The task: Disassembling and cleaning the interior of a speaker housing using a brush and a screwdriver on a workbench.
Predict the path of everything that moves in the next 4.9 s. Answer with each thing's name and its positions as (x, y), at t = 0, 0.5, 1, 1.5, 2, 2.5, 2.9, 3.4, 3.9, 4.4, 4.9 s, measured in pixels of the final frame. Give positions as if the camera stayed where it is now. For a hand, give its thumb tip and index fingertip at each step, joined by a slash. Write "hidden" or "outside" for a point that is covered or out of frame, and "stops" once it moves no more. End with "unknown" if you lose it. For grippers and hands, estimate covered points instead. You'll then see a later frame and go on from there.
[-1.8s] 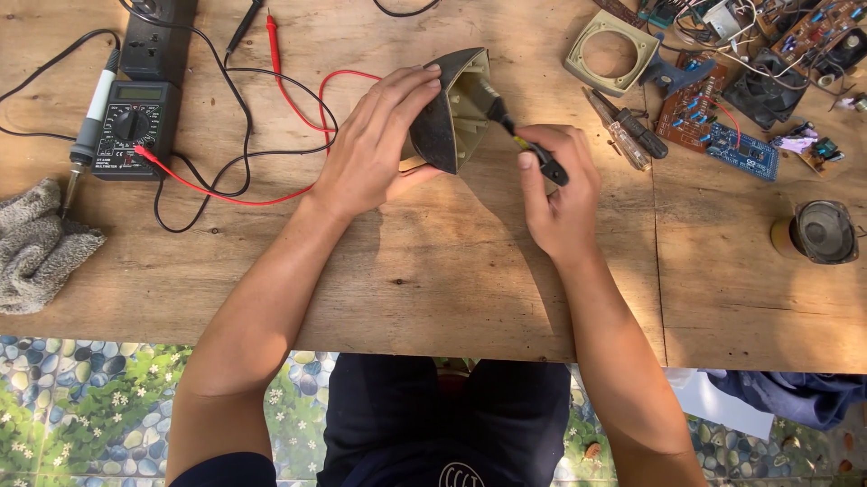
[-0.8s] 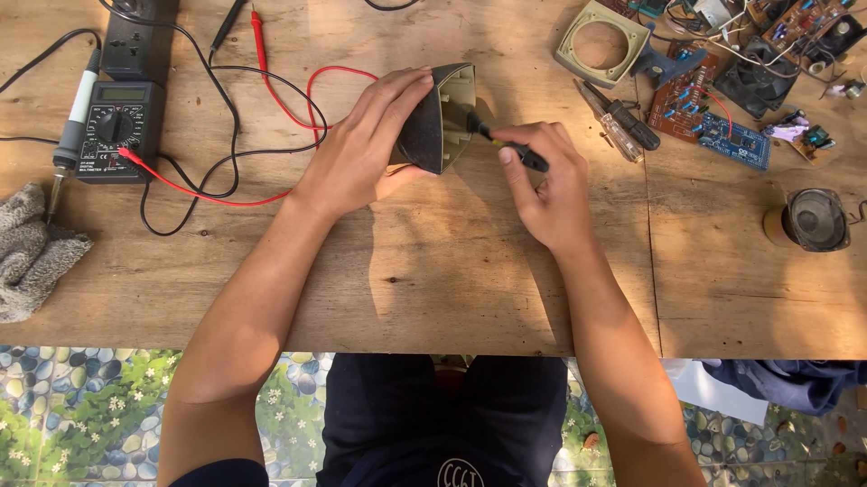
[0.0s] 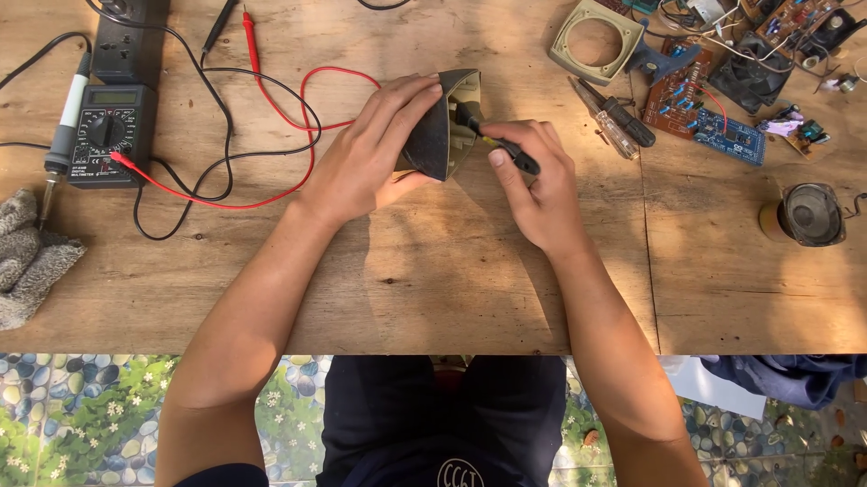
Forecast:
black-handled paintbrush: (493, 137) (484, 154) (485, 156) (493, 154) (501, 142) (495, 138) (499, 142) (503, 133) (498, 147) (502, 149) (506, 152)
right hand: (490, 155)/(480, 139) (489, 160)/(475, 144) (490, 159)/(479, 145) (496, 154)/(484, 142) (500, 148)/(489, 135) (492, 155)/(483, 139) (500, 149)/(489, 135) (501, 146)/(492, 133) (501, 146)/(490, 139) (515, 140)/(503, 141) (521, 140)/(506, 138)

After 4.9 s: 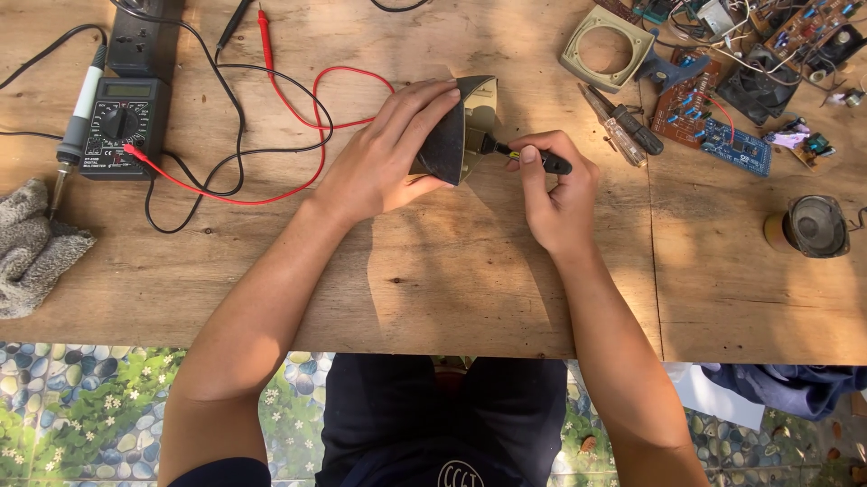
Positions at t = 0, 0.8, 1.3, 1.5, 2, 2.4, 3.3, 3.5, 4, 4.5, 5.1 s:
dark speaker housing with beige interior: (454, 130) (453, 128) (457, 134) (458, 137) stops
black-handled paintbrush: (518, 154) (517, 139) (522, 145) (521, 151) (533, 156) (533, 146) (541, 148) (523, 152) stops
left hand: (454, 182)/(454, 94) (457, 184)/(450, 95) (460, 187)/(457, 100) (461, 187)/(457, 101) (460, 195)/(463, 107) stops
right hand: (534, 143)/(518, 141) (530, 144)/(534, 134) (515, 146)/(531, 131) (514, 147)/(530, 135) (530, 142)/(544, 125) (545, 140)/(552, 137) (538, 140)/(538, 129) (520, 146)/(524, 131) (528, 143)/(536, 126) (520, 143)/(533, 121) (556, 140)/(516, 139)

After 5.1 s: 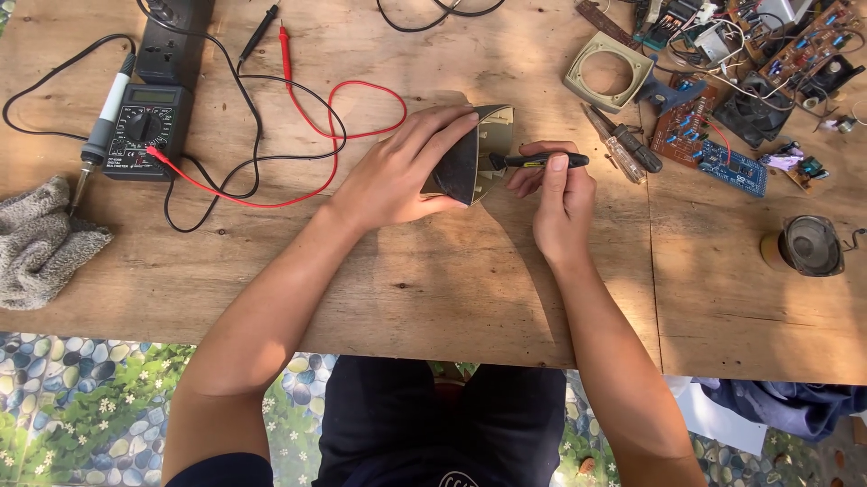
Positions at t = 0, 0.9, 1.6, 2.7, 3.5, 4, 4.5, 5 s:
right hand: (560, 155)/(522, 153) (548, 156)/(517, 150) (576, 156)/(557, 145) (563, 161)/(560, 147) (572, 154)/(568, 143) (561, 164)/(559, 145) (562, 149)/(543, 150) (569, 152)/(544, 159)

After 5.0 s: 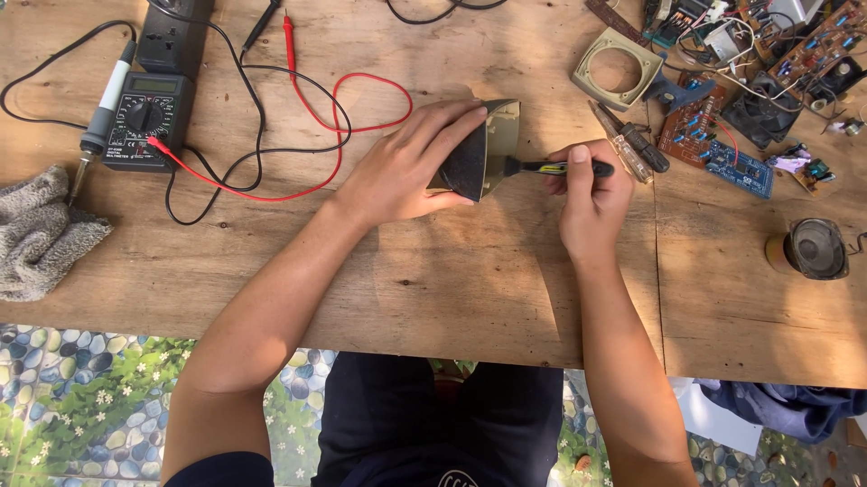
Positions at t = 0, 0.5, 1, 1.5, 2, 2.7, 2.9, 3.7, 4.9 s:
dark speaker housing with beige interior: (477, 150) (476, 153) (480, 154) (479, 152) (478, 153) (480, 153) (480, 152) (478, 146) (446, 117)
black-handled paintbrush: (546, 168) (546, 165) (541, 168) (546, 161) (546, 150) (540, 165) (549, 155) (551, 148) (607, 106)
left hand: (475, 204)/(486, 113) (477, 207)/(486, 118) (478, 209)/(489, 118) (481, 204)/(489, 116) (480, 204)/(489, 115) (481, 203)/(487, 113) (481, 203)/(486, 111) (472, 197)/(474, 105) (432, 121)/(410, 62)
right hand: (578, 151)/(552, 158) (586, 152)/(551, 159) (567, 151)/(542, 157) (575, 147)/(551, 150) (576, 146)/(552, 149) (569, 152)/(548, 156) (572, 151)/(554, 155) (585, 149)/(566, 149) (637, 152)/(631, 128)

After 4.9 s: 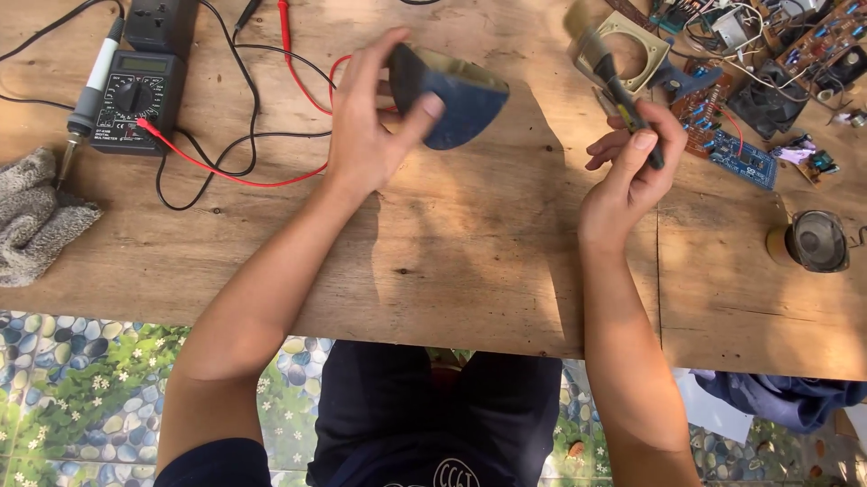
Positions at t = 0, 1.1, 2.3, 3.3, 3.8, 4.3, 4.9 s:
dark speaker housing with beige interior: (448, 97) (414, 62) (465, 75) (503, 132) (494, 132) (490, 124) (484, 131)
black-handled paintbrush: (616, 88) (543, 108) (627, 101) (545, 185) stops
square speaker front frame with round hole: (625, 53) (625, 53) (625, 53) (609, 70) (564, 92) (510, 118) (507, 128)
left hand: (434, 101)/(412, 37) (352, 44)/(401, 52) (459, 132)/(423, 53) (482, 193)/(480, 103) (476, 196)/(467, 78) (479, 197)/(458, 67) (483, 194)/(464, 72)
right hand: (646, 136)/(640, 111) (620, 127)/(605, 117) (646, 122)/(637, 111) (619, 101)/(619, 84) unknown

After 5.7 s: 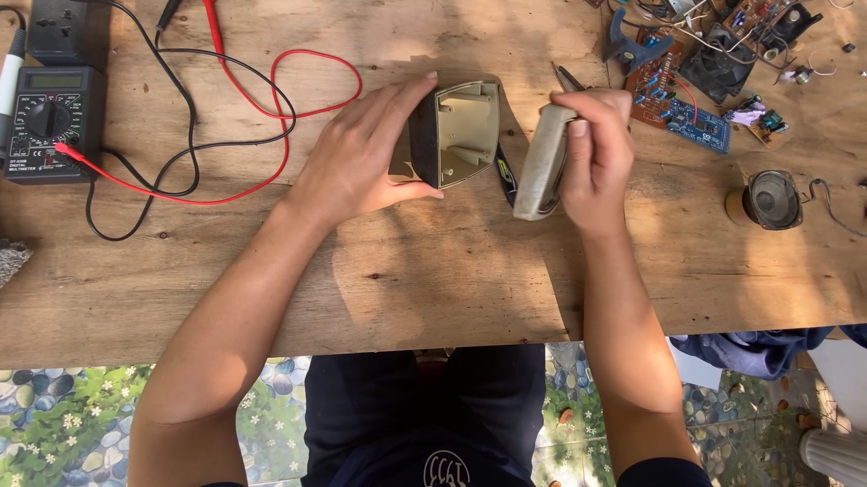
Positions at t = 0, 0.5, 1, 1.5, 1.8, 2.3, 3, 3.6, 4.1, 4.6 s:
dark speaker housing with beige interior: (454, 133) (450, 153) (449, 148) (450, 124) (446, 132) (446, 135) (446, 135) (446, 134) (436, 120) (436, 122)
square speaker front frame with round hole: (545, 162) (479, 160) (482, 156) (536, 126) (480, 130) (482, 119) (481, 122) (480, 122) (462, 110) (448, 117)
left hand: (446, 199)/(430, 80) (445, 209)/(455, 105) (446, 208)/(453, 103) (464, 192)/(427, 75) (471, 189)/(431, 78) (465, 197)/(438, 85) (467, 197)/(443, 83) (465, 195)/(450, 85) (449, 181)/(418, 68) (426, 182)/(411, 56)
right hand: (578, 121)/(556, 98) (515, 124)/(491, 106) (516, 118)/(499, 101) (528, 136)/(520, 97) (512, 135)/(507, 143) (511, 131)/(510, 144) (509, 134)/(508, 145) (509, 131)/(511, 143) (503, 129)/(504, 136) (493, 137)/(497, 106)

